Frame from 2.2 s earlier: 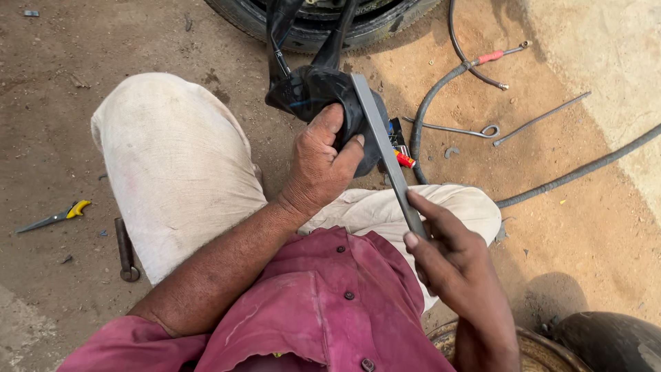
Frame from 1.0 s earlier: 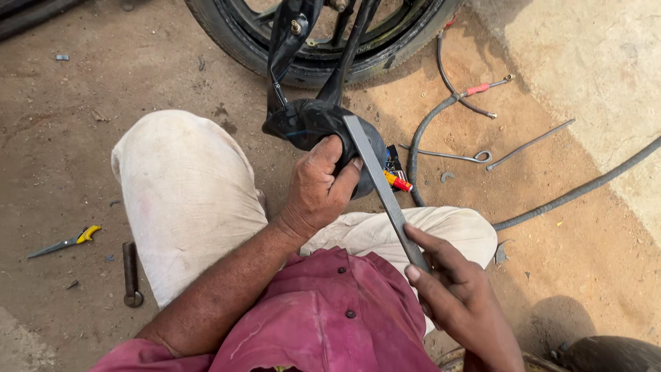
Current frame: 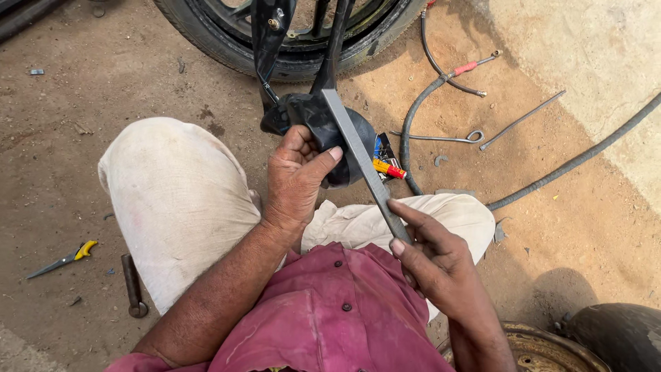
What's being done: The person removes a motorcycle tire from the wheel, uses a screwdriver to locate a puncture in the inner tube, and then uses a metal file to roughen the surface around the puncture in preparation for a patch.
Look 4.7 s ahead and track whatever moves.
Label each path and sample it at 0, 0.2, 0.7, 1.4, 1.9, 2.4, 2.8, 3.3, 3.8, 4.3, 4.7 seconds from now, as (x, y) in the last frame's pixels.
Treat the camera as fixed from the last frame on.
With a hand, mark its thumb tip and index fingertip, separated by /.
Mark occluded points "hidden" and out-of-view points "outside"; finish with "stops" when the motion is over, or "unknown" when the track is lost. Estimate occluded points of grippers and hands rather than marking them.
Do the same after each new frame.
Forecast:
flat metal file: (367, 168) (366, 175) (354, 137) (376, 186) (361, 151) (353, 137) (349, 137) (359, 138) (376, 168) (378, 188) (383, 179)
left hand: (339, 154)/(332, 141) (343, 159)/(338, 153) (344, 157)/(341, 148) (340, 156)/(332, 146) (348, 153)/(340, 151) (344, 153)/(338, 149) (340, 154)/(335, 144) (344, 152)/(332, 146) (342, 152)/(333, 146) (342, 150)/(332, 150) (341, 152)/(335, 151)
right hand: (400, 253)/(397, 215) (393, 246)/(391, 207) (386, 223)/(384, 185) (400, 245)/(395, 207) (393, 232)/(391, 194) (380, 213)/(379, 176) (383, 224)/(382, 187) (389, 221)/(388, 181) (401, 240)/(398, 202) (400, 246)/(395, 203) (405, 241)/(398, 200)

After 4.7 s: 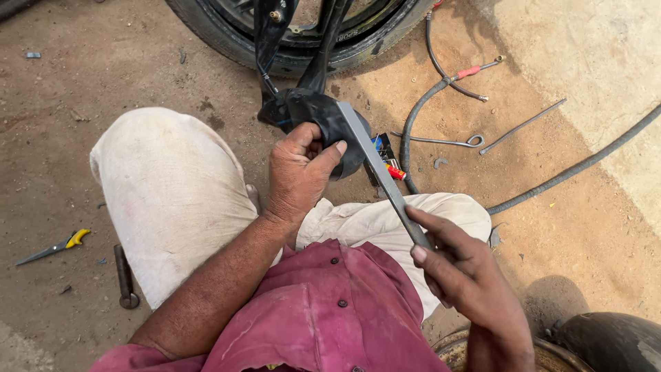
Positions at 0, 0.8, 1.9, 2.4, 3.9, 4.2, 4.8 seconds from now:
flat metal file: (384, 178) (363, 148) (353, 141) (358, 131) (359, 140) (376, 164) (348, 120)
left hand: (343, 149)/(336, 147) (336, 144)/(332, 140) (340, 148)/(342, 134) (342, 149)/(341, 138) (344, 146)/(345, 133) (341, 144)/(340, 128) (342, 145)/(343, 135)
right hand: (404, 240)/(398, 199) (390, 224)/(389, 185) (383, 227)/(383, 191) (386, 214)/(385, 176) (386, 218)/(383, 183) (398, 231)/(392, 192) (373, 203)/(373, 165)

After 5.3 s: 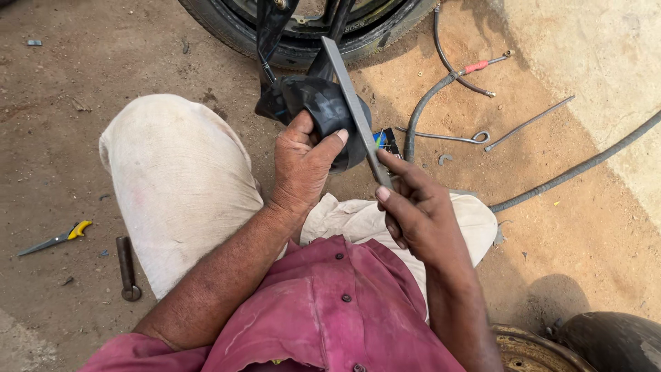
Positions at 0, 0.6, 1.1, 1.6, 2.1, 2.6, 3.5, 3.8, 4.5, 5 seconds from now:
flat metal file: (357, 114) (374, 168) (362, 144) (352, 119) (363, 125) (384, 152) (384, 168) (362, 125) (360, 141) (352, 124)
left hand: (344, 137)/(344, 119) (346, 137)/(342, 114) (347, 139)/(345, 121) (347, 139)/(344, 127) (344, 135)/(343, 125) (344, 135)/(342, 123) (347, 140)/(340, 123) (348, 142)/(345, 128) (351, 144)/(346, 134) (348, 143)/(343, 137)
right hand: (387, 205)/(387, 167) (393, 235)/(390, 195) (382, 222)/(382, 182) (380, 207)/(381, 170) (386, 205)/(385, 168) (403, 224)/(399, 187) (405, 235)/(403, 196) (384, 208)/(383, 169) (382, 224)/(383, 185) (381, 216)/(381, 179)

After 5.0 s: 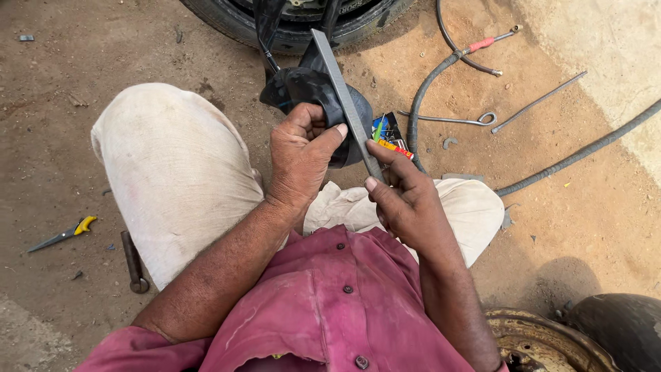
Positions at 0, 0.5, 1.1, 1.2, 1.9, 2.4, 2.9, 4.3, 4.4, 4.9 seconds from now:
flat metal file: (349, 109) (357, 112) (382, 172) (368, 146) (386, 153) (382, 162) (371, 133) (368, 136) (378, 171) (371, 159)
black rubber inner tube: (313, 90) (314, 90) (324, 97) (324, 98) (319, 90) (317, 94) (318, 94) (314, 84) (316, 88) (313, 92)
left hand: (346, 128)/(340, 122) (344, 129)/(340, 122) (346, 133)/(347, 122) (349, 137)/(352, 127) (342, 133)/(346, 118) (344, 135)/(347, 118) (345, 139)/(345, 129) (334, 121)/(327, 102) (337, 122)/(328, 107) (343, 132)/(337, 122)
right hand: (382, 203)/(382, 165) (385, 199)/(384, 159) (400, 225)/(397, 186) (388, 219)/(387, 180) (402, 219)/(398, 182) (401, 216)/(399, 179) (394, 211)/(391, 173) (394, 220)/(394, 178) (398, 233)/(395, 191) (394, 228)/(392, 186)

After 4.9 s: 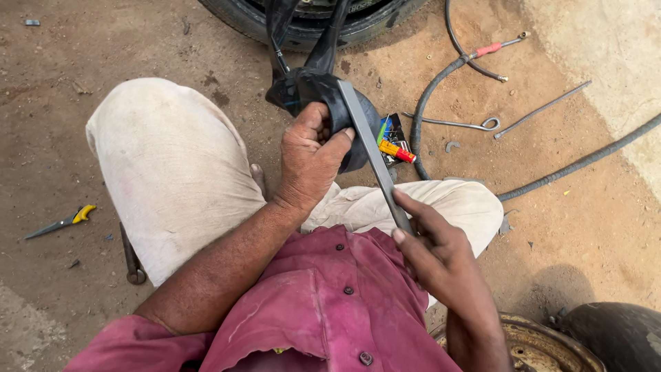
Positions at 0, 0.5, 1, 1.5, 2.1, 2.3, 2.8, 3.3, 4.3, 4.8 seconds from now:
flat metal file: (376, 160) (365, 131) (360, 121) (362, 119) (386, 177) (361, 116) (370, 122) (387, 154) (383, 168) (377, 141)
left hand: (349, 132)/(344, 122) (349, 134)/(347, 124) (347, 134)/(345, 121) (348, 132)/(346, 124) (350, 136)/(348, 129) (352, 134)/(352, 127) (352, 131)/(351, 127) (353, 134)/(344, 137) (354, 138)/(347, 136) (356, 138)/(353, 130)
right hand: (396, 230)/(395, 189) (390, 216)/(390, 178) (390, 207)/(390, 169) (388, 203)/(390, 164) (401, 235)/(400, 195) (388, 208)/(390, 170) (389, 206)/(392, 165) (403, 227)/(404, 186) (400, 231)/(400, 192) (395, 221)/(397, 182)

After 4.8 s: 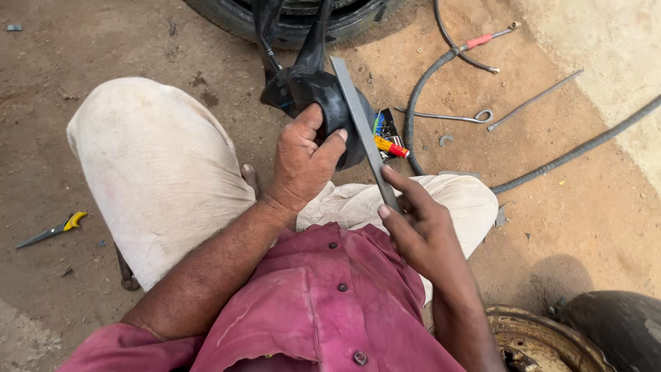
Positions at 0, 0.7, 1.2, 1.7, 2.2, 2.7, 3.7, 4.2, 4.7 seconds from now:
flat metal file: (366, 135) (388, 148) (383, 167) (369, 145) (359, 115) (356, 106) (377, 135) (375, 153) (362, 145)
right hand: (387, 216)/(388, 177) (406, 219)/(403, 177) (402, 229)/(398, 187) (393, 217)/(390, 178) (391, 203)/(390, 167) (394, 197)/(390, 162) (396, 205)/(391, 164) (399, 218)/(396, 181) (380, 214)/(381, 173)

